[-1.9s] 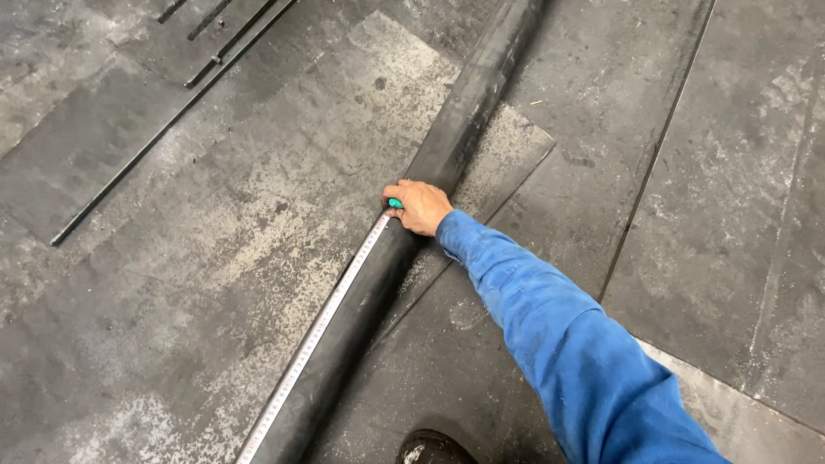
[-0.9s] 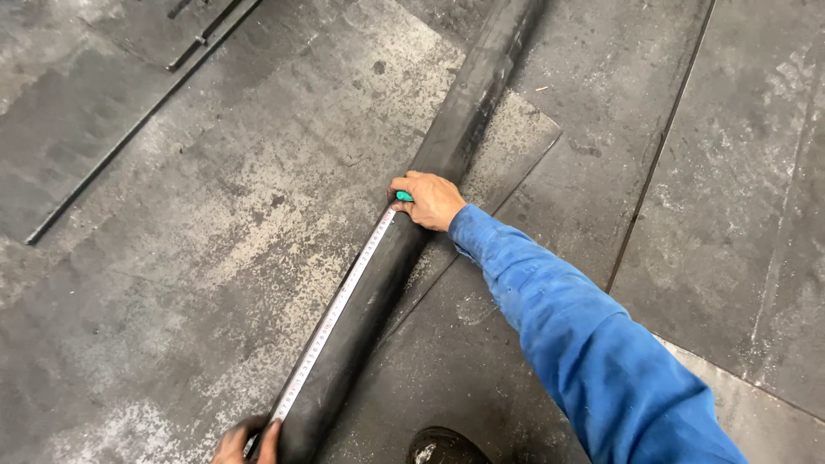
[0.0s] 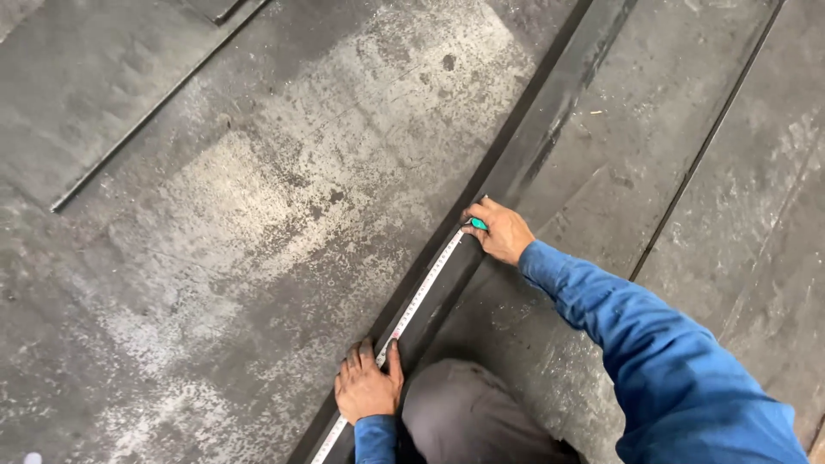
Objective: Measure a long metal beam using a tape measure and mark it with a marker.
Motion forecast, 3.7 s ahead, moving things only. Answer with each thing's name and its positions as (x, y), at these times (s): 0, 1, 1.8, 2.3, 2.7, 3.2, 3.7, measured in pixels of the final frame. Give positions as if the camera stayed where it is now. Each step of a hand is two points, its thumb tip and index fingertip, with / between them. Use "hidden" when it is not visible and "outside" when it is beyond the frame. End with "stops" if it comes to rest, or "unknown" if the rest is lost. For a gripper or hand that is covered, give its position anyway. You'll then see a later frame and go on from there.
white measuring tape: (393, 339) (411, 332) (438, 323) (423, 317) stops
green marker: (478, 224) (474, 252) (491, 265) (499, 194) (500, 197) (499, 206) (501, 207)
left hand: (393, 343)/(364, 341) (385, 369)/(358, 355) (412, 351)/(404, 346) (419, 318)/(410, 319) (413, 326)/(404, 327) (414, 328)/(408, 327) (417, 329)/(414, 329)
right hand: (469, 229)/(467, 220) (483, 257)/(474, 247) (505, 265)/(495, 260) (494, 204)/(491, 195) (494, 207)/(491, 198) (492, 215)/(490, 206) (493, 216)/(492, 208)

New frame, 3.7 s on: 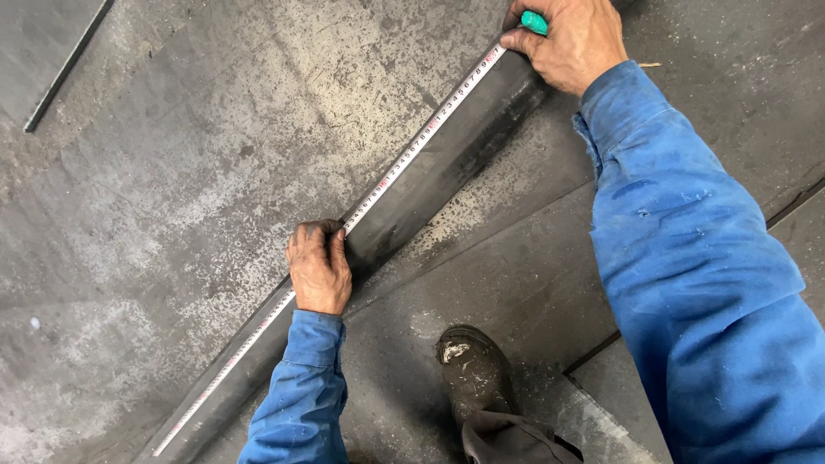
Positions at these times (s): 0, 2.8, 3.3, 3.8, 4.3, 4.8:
white measuring tape: (342, 235) (305, 304) (365, 331) (249, 388) (221, 404) outside
green marker: (534, 22) hidden hidden (554, 172) outside (283, 303)
left hand: (339, 233)/(338, 230) (329, 274)/(318, 273) (377, 323)/(379, 309) (333, 407)/(346, 406) (299, 441)/(308, 437) outside

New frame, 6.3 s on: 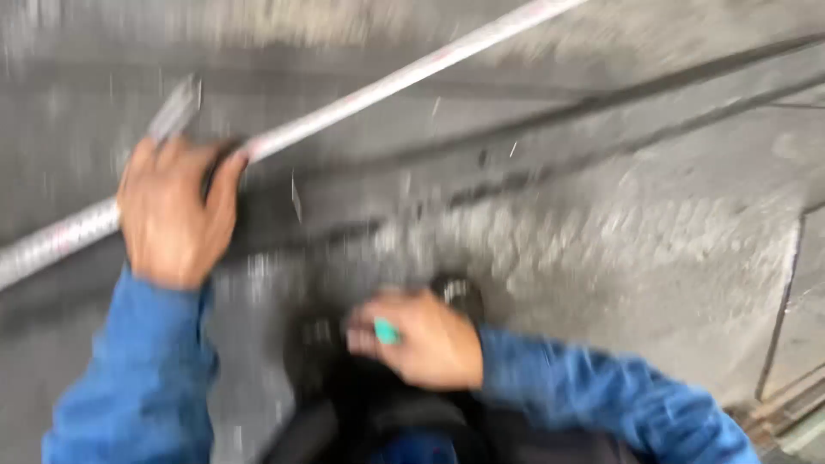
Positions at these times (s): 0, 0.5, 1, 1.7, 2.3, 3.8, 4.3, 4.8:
white measuring tape: (277, 139) (301, 177) (300, 174) (301, 178) (293, 191) (317, 183) (313, 185) (322, 180)
green marker: (385, 333) (552, 93) (540, 92) (541, 98) (561, 100) (546, 112) (543, 110) (555, 102)
metal calipers: (174, 113) (162, 133) stops
left hand: (235, 153)/(225, 140) (261, 192)/(249, 186) (260, 189)/(243, 185) (258, 195)/(243, 188) (260, 201)/(248, 200) (261, 202)/(247, 199) (259, 203)/(245, 197) (269, 202)/(253, 191)
right hand: (365, 329)/(360, 317) (531, 95)/(528, 73) (521, 98)/(529, 88) (519, 103)/(527, 92) (538, 96)/(543, 91) (521, 116)/(534, 109) (519, 116)/(529, 108) (530, 112)/(540, 98)

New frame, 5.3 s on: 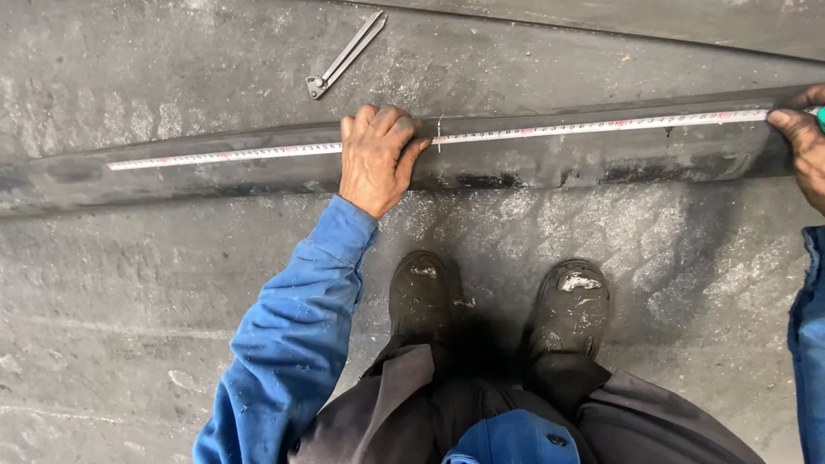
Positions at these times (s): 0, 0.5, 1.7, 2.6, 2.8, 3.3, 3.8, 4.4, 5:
white measuring tape: (451, 139) (465, 130) (463, 128) (254, 197) (250, 193) (319, 182) (364, 157) (383, 122) (422, 110)
green marker: (820, 117) (785, 113) (765, 115) (520, 135) (527, 146) hidden hidden (687, 102) (699, 116)
left hand: (425, 139)/(417, 135) (406, 138)/(400, 121) (397, 136)/(377, 123) (140, 222)/(116, 215) (146, 212)/(120, 202) (288, 181)/(270, 183) (315, 145)/(317, 129) (335, 124)/(328, 116) (339, 106)/(324, 96)
right hand: (784, 112)/(794, 104) (751, 118)/(780, 96) (730, 114)/(754, 105) (519, 144)/(519, 135) (529, 149)/(534, 148) unknown

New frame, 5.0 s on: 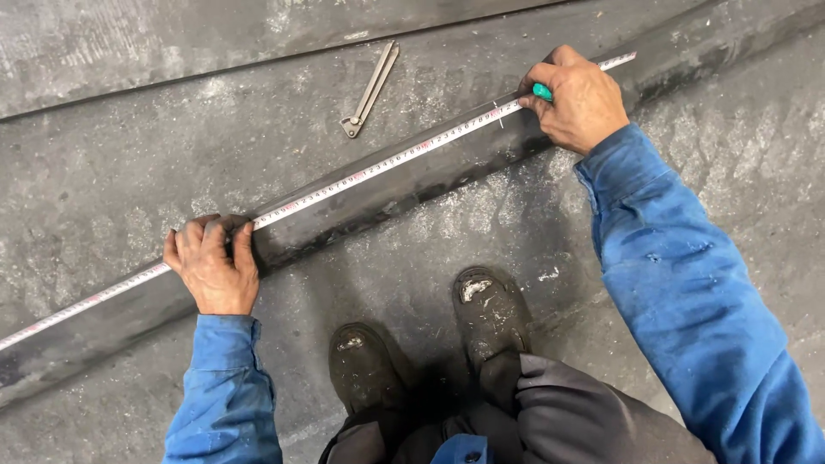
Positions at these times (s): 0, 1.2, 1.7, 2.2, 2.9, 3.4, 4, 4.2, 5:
white measuring tape: (309, 200) (318, 184) (279, 199) (295, 192) (279, 198) (267, 214) (283, 218) (290, 216) (294, 201)
green marker: (541, 92) (564, 66) (575, 41) (588, 14) (545, 33) (392, 172) (549, 34) (555, 35) (571, 31)
left hand: (249, 225)/(235, 223) (245, 223)/(230, 215) (228, 222)/(218, 223) (231, 232)/(217, 223) (236, 228)/(229, 222) (235, 231)/(225, 225) (223, 275)/(211, 270) (223, 273)/(214, 268) (212, 259)/(200, 258)
right hand: (529, 100)/(532, 93) (556, 78)/(553, 59) unknown

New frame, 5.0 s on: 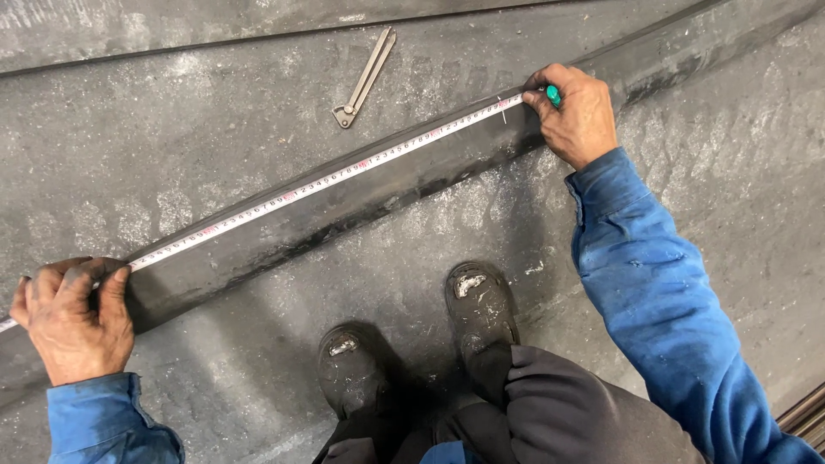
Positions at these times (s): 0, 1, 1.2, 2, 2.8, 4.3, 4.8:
white measuring tape: (271, 206) (256, 217) (257, 216) (253, 219) (242, 212) (273, 210) (271, 211)
left hand: (125, 270)/(104, 269) (181, 254)/(161, 244) (180, 255)/(160, 245) (173, 258)/(155, 249) (179, 241)/(166, 240) (194, 247)/(179, 241) (193, 251)/(177, 243)
right hand: (530, 96)/(535, 91) (526, 99)/(531, 92) (524, 99)/(529, 92) (521, 100)/(526, 94) (556, 87)/(554, 86) (532, 95)/(538, 87) (527, 94)/(532, 86)

